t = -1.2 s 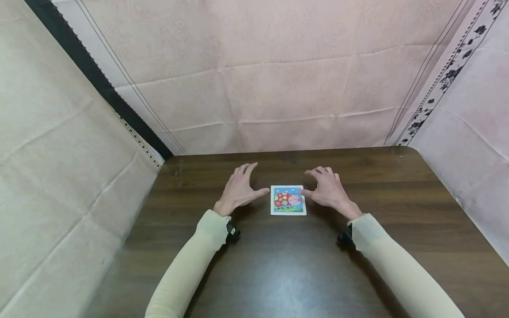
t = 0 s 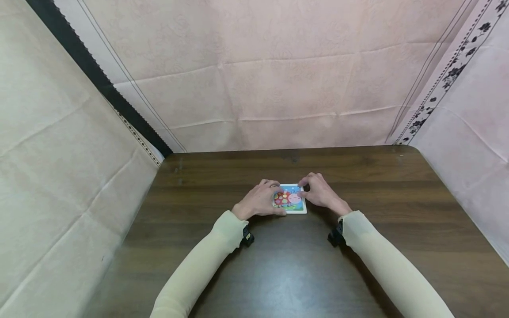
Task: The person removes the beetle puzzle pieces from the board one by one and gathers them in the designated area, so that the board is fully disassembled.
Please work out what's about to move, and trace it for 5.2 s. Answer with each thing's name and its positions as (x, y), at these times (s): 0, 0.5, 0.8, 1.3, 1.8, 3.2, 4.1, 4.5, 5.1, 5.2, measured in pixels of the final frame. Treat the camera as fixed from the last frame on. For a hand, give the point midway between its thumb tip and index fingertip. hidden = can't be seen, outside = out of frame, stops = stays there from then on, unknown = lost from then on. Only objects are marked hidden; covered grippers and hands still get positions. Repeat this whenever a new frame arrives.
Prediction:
blue corner puzzle piece: (297, 189) (297, 189) (297, 189) (297, 188) (297, 188) (323, 186) (338, 185) (343, 185) stops
right hand: (296, 191) (296, 190) (296, 190) (295, 189) (296, 190) (323, 185) (338, 185) (343, 186) stops

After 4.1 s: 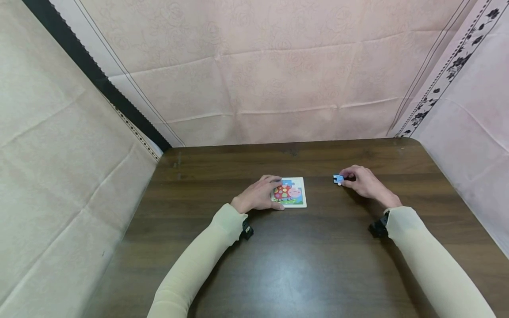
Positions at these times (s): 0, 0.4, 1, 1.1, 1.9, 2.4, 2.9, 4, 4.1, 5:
right hand: (339, 179) (344, 180) (346, 180) (345, 180) (326, 179) (302, 188) (297, 192) stops

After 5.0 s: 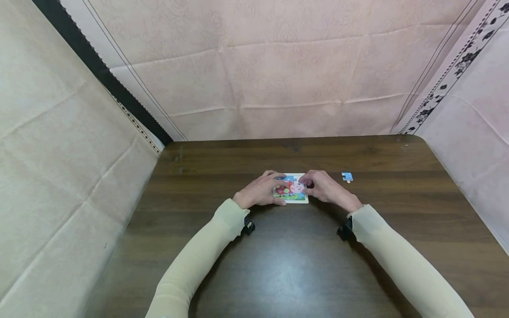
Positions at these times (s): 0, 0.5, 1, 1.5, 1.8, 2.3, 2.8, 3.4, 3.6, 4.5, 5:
pink puzzle piece: (298, 186) (298, 187) (302, 185) (316, 186) (324, 187) (339, 187) (348, 190) stops
right hand: (299, 187) (299, 188) (305, 187) (319, 187) (327, 189) (341, 190) (351, 191) (351, 191) (351, 192) (351, 190) (341, 189)

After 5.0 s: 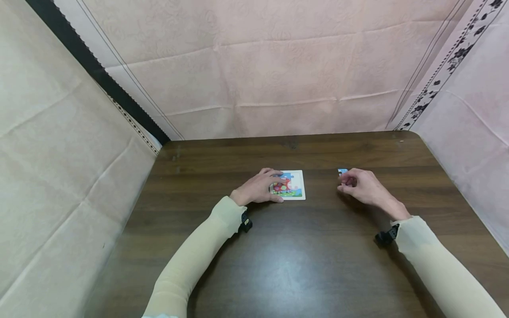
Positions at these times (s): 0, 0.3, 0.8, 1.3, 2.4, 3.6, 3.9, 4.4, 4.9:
blue and green corner puzzle piece: (297, 193) (297, 193) (297, 193) (297, 193) (298, 192) (316, 191) (326, 192) (339, 194) (349, 199)
right hand: (337, 185) (322, 190) (305, 193) (297, 193) (297, 193) (318, 194) (327, 195) (340, 197) (350, 201)

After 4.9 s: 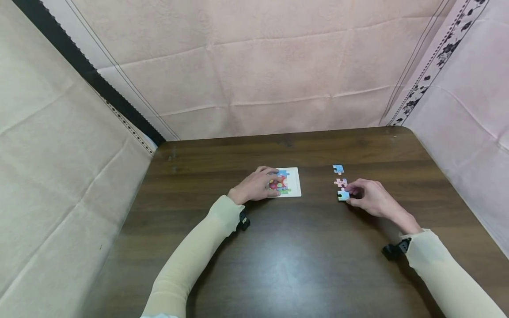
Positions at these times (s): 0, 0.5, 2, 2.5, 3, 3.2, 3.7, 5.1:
right hand: (344, 197) (348, 199) (345, 193) (321, 182) (295, 174) (288, 175) (284, 175) (281, 172)

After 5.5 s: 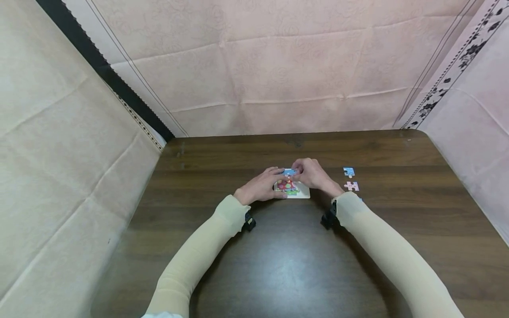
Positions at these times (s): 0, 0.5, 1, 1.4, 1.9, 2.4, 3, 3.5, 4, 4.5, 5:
blue edge puzzle piece: (291, 172) (301, 169) (316, 167) (328, 168) (332, 170) stops
right hand: (289, 174) (301, 171) (317, 169) (328, 169) (332, 171) (333, 172) (329, 169) (301, 177) (291, 183) stops

